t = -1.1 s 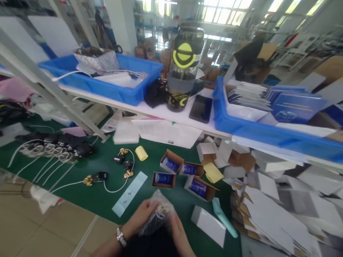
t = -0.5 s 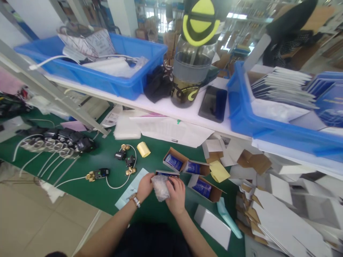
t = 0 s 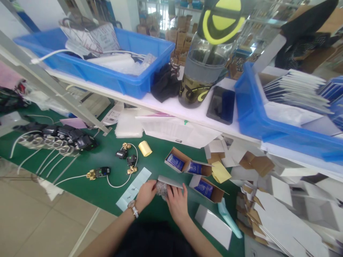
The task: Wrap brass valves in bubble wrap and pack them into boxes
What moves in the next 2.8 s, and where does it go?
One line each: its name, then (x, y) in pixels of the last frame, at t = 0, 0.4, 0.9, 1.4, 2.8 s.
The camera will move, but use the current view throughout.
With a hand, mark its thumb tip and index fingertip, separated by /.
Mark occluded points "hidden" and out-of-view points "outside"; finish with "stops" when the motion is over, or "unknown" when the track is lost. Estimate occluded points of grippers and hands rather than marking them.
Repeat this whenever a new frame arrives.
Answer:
small white cardboard box: (170, 186) (168, 187) (167, 188) (166, 188) (165, 193)
left hand: (154, 188)/(156, 190) (154, 188)/(155, 192) (154, 191)/(156, 189) (153, 190)/(159, 186) (157, 195)/(163, 184)
right hand: (167, 193)/(166, 184) (167, 200)/(167, 192) (171, 195)/(168, 197) (176, 183)/(177, 180) (166, 205)/(166, 189)

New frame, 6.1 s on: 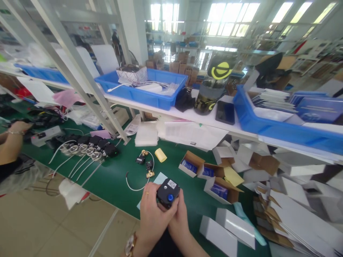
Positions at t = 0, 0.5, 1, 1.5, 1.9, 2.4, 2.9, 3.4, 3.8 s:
brass valve with black actuator and cable: (168, 195) (206, 223) (226, 252) (238, 238) (234, 224) (199, 206) (193, 191) (192, 185) (185, 181)
left hand: (173, 196)/(164, 191) (199, 222)/(194, 185) (212, 232)/(210, 209) (211, 235)/(203, 189) (213, 223)/(205, 189) (198, 202)/(196, 192) (182, 179)/(181, 179) (184, 183)/(178, 181) (176, 174)/(173, 177)
right hand: (158, 203)/(168, 185) (188, 221)/(183, 201) (194, 233)/(185, 209) (222, 211)/(195, 218) (222, 204)/(199, 217) (188, 217)/(188, 193) (193, 211)/(189, 222) (197, 203)/(198, 214) (190, 207)/(187, 212)

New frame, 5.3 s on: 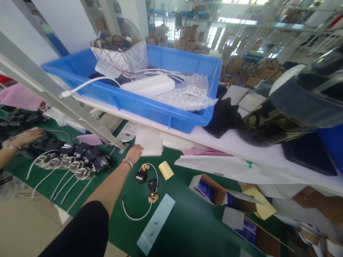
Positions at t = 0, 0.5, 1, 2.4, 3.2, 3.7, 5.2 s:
brass valve with black actuator and cable: hidden hidden outside outside outside outside (196, 232)
bubble wrap pouch: (148, 142) (148, 146) outside outside outside outside (196, 232)
small white cardboard box: (206, 189) (206, 189) (206, 189) (206, 189) (206, 189) (206, 189) (196, 226)
left hand: (142, 153)/(144, 152) (149, 159)/(143, 161) outside outside outside outside (183, 231)/(185, 237)

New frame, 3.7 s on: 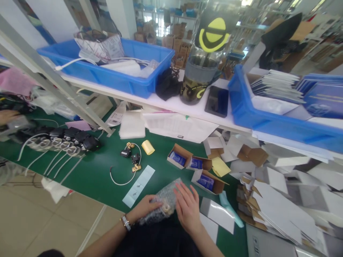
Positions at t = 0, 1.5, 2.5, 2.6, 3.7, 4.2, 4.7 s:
brass valve with black actuator and cable: (164, 205) (166, 184) hidden hidden hidden hidden hidden
bubble wrap pouch: (163, 202) (166, 184) hidden hidden hidden hidden hidden
small white cardboard box: (180, 157) (168, 183) (165, 187) (167, 188) (167, 200) (164, 195) (165, 198)
left hand: (163, 203)/(163, 204) (155, 184)/(156, 186) unknown
right hand: (177, 199)/(173, 189) (170, 191)/(167, 187) (175, 186)/(169, 178) (175, 185)/(172, 184) (173, 207)/(168, 191) (163, 207)/(165, 190) (166, 209)/(164, 190)

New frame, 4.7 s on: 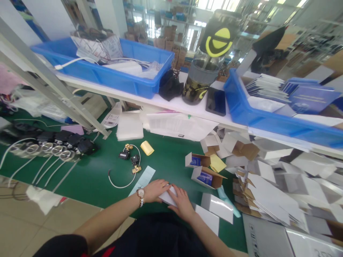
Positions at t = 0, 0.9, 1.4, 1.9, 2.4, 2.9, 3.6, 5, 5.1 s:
small white cardboard box: (168, 196) (177, 202) (178, 198) (180, 208) stops
brass valve with black actuator and cable: (136, 164) (136, 164) (136, 161) (153, 174) (181, 198) (194, 223) (193, 219) (186, 200) (182, 202)
left hand: (161, 203)/(172, 187) (150, 176)/(149, 167) (139, 158)/(136, 156) (151, 171)/(148, 164) (180, 211)/(179, 187) (206, 247)/(203, 210) (203, 241)/(198, 204) (175, 183)/(184, 187) (179, 187)/(181, 187)
right hand: (170, 208)/(167, 189) (184, 211)/(176, 197) (185, 199)/(182, 191) (165, 190)/(170, 172) (180, 209)/(177, 185) (188, 219)/(183, 208) (186, 229)/(182, 208) (194, 220)/(187, 204) (189, 222)/(185, 203)

